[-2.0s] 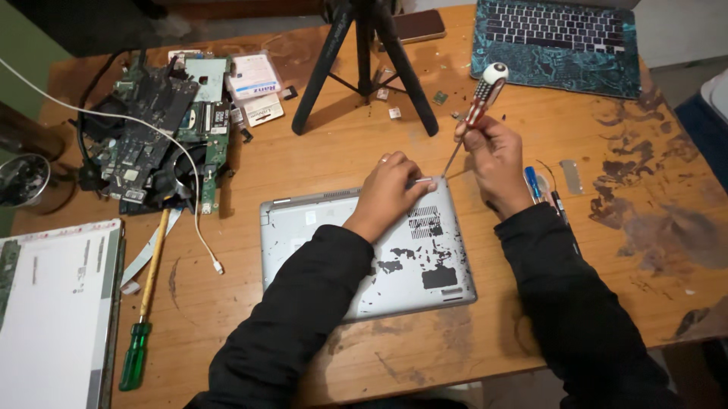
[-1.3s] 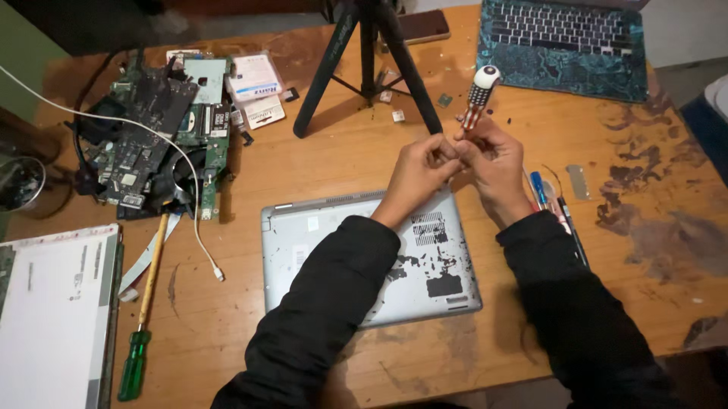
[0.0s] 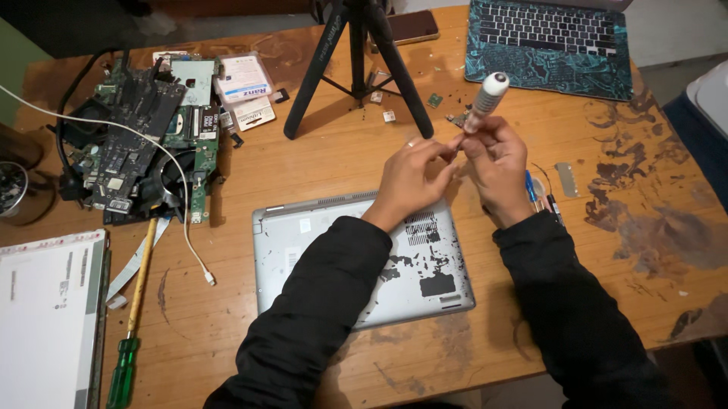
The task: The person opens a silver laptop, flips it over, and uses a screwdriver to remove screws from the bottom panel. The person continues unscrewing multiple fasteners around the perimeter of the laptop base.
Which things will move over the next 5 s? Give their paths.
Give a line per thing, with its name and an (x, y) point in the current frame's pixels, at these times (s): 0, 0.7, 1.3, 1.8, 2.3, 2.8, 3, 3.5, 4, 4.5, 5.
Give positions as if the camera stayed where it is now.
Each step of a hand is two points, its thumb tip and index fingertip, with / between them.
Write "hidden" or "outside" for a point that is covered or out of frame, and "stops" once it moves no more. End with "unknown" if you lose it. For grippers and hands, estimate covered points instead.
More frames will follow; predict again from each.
screwdriver with stars-and-stripes handle: (472, 124) (471, 130) (473, 122) (489, 117) (429, 134) (366, 139) (357, 140) (353, 139) (353, 149) (356, 149) (348, 153)
left hand: (456, 167)/(451, 155) (453, 169)/(443, 163) (454, 167)/(445, 162) (403, 141)/(400, 134) (277, 176)/(280, 175) (329, 188)/(332, 185) (339, 196)/(342, 185) (349, 190)/(344, 184) (349, 193)/(346, 185) (351, 194)/(348, 182) (351, 195)/(338, 184)
right hand: (464, 141)/(465, 130) (454, 150)/(457, 132) (463, 151)/(461, 134) (474, 140)/(472, 127) (406, 156)/(409, 147) (355, 166)/(358, 157) (350, 168)/(353, 158) (351, 166)/(343, 157) (342, 169)/(354, 143) (348, 161)/(350, 147) (342, 173)/(346, 164)

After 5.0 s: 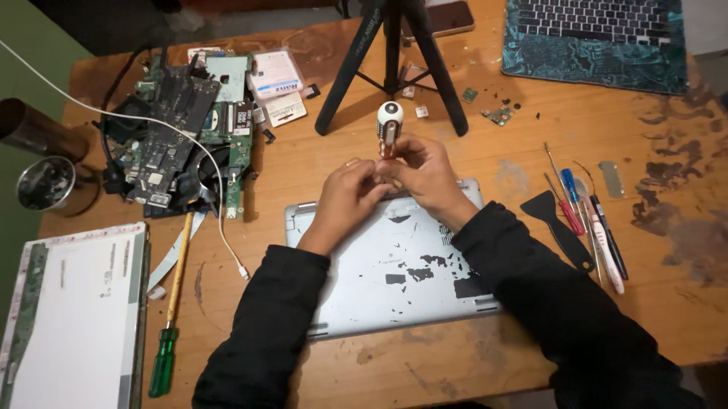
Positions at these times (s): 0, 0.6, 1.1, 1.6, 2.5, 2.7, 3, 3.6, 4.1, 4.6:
screwdriver with stars-and-stripes handle: (387, 147) (388, 152) (376, 148) (383, 142) (376, 142) (383, 136) (364, 157) (372, 153) (380, 140) (391, 134)
right hand: (380, 167)/(384, 158) (378, 168)/(384, 158) (377, 169)/(376, 158) (378, 167)/(378, 154) (384, 161)/(378, 147) (383, 162)/(378, 149) (383, 164)/(378, 156) (372, 175)/(379, 163) (378, 165)/(376, 154) (388, 150)/(397, 129)

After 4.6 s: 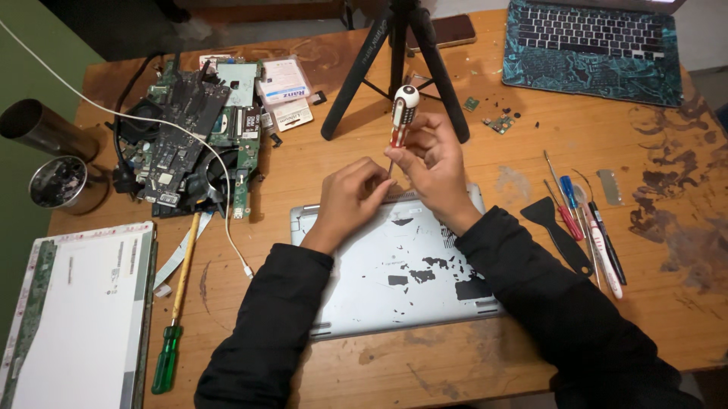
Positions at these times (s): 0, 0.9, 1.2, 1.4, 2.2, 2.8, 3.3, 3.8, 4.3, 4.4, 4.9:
screwdriver with stars-and-stripes handle: (397, 136) (392, 134) (399, 126) (399, 128) (255, 156) (263, 156) (266, 164) (282, 162) (293, 163) (287, 167) (289, 149)
left hand: (391, 182)/(382, 179) (389, 184)/(381, 180) (391, 184)/(383, 177) (386, 184)/(384, 176) (276, 204)/(277, 195) (279, 203)/(281, 195) (288, 210)/(285, 202) (305, 220)/(294, 203) (312, 215)/(306, 200) (313, 215)/(308, 201) (312, 206)/(307, 196)
right hand: (393, 152)/(402, 132) (393, 155)/(390, 135) (391, 152)/(394, 143) (391, 153)/(388, 145) (266, 175)/(260, 168) (271, 176)/(268, 174) (273, 182)/(261, 182) (295, 178)/(272, 176) (312, 181)/(282, 176) (304, 187)/(281, 179) (303, 168)/(290, 160)

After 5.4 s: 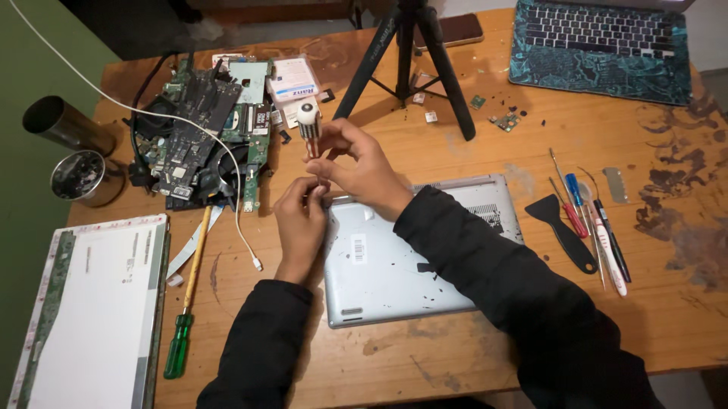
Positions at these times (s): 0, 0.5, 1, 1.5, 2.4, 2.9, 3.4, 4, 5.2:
screwdriver with stars-and-stripes handle: (312, 147) (306, 155) (314, 151) (301, 151) (305, 154) (309, 146) (303, 143) (314, 146) (330, 132)
left hand: (318, 187)/(320, 181) (320, 190)/(322, 189) (323, 188)/(317, 178) (324, 189)/(321, 178) (321, 189)/(318, 180) (320, 189)/(317, 178) (319, 188)/(315, 182) (325, 187)/(316, 180) (367, 269)/(325, 191)
right hand: (311, 165)/(314, 141) (314, 161)/(304, 155) (310, 170)/(308, 161) (310, 171)/(304, 161) (313, 172)/(309, 160) (315, 167)/(310, 158) (313, 171)/(308, 161) (315, 168)/(313, 152) (329, 153)/(323, 135)

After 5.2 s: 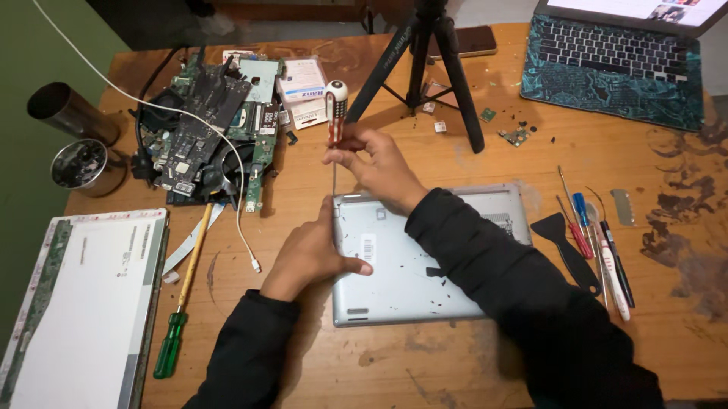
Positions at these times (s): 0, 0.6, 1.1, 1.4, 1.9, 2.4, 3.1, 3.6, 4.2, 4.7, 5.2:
screwdriver with stars-and-stripes handle: (334, 134) (339, 130) (341, 128) (353, 180) (355, 212) (358, 228) (334, 224) stops
silver laptop with chipped paint: (433, 253) (447, 241) stops
left hand: (366, 274)/(326, 193) (346, 201)/(337, 177) (343, 179)/(338, 175) (350, 240)/(353, 236) (349, 252)/(352, 249) (351, 257)/(347, 249) (341, 252)/(334, 240) (341, 252)/(334, 244) (345, 253)/(344, 241) (346, 254)/(347, 237) (348, 256)/(350, 247)
right hand: (332, 155)/(328, 137) (343, 150)/(335, 135) (339, 152)/(337, 132) (359, 211)/(353, 192) (358, 232)/(354, 216) (345, 246)/(358, 222) (340, 240)/(336, 224) (340, 249)/(335, 237) (337, 251)/(340, 238) (345, 240)/(339, 230) (345, 243)/(342, 234)

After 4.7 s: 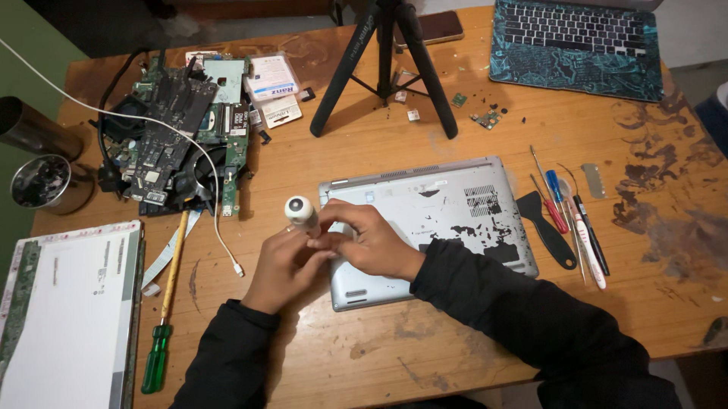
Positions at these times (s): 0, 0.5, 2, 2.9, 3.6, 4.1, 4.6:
screwdriver with stars-and-stripes handle: (311, 227) (310, 229) (319, 233) (321, 260) (317, 280) (320, 284) (326, 302)
left hand: (324, 254)/(324, 237) (327, 256)/(328, 247) (331, 258)/(323, 243) (329, 297)/(319, 299) (329, 303)/(333, 284) (333, 302)/(340, 275) (332, 315)/(334, 303)
right hand: (321, 240)/(314, 230) (321, 243)/(318, 235) (322, 250)/(324, 238) (328, 272)/(322, 278) (338, 290)/(323, 284) (327, 300)/(320, 273) (327, 334)/(336, 299)

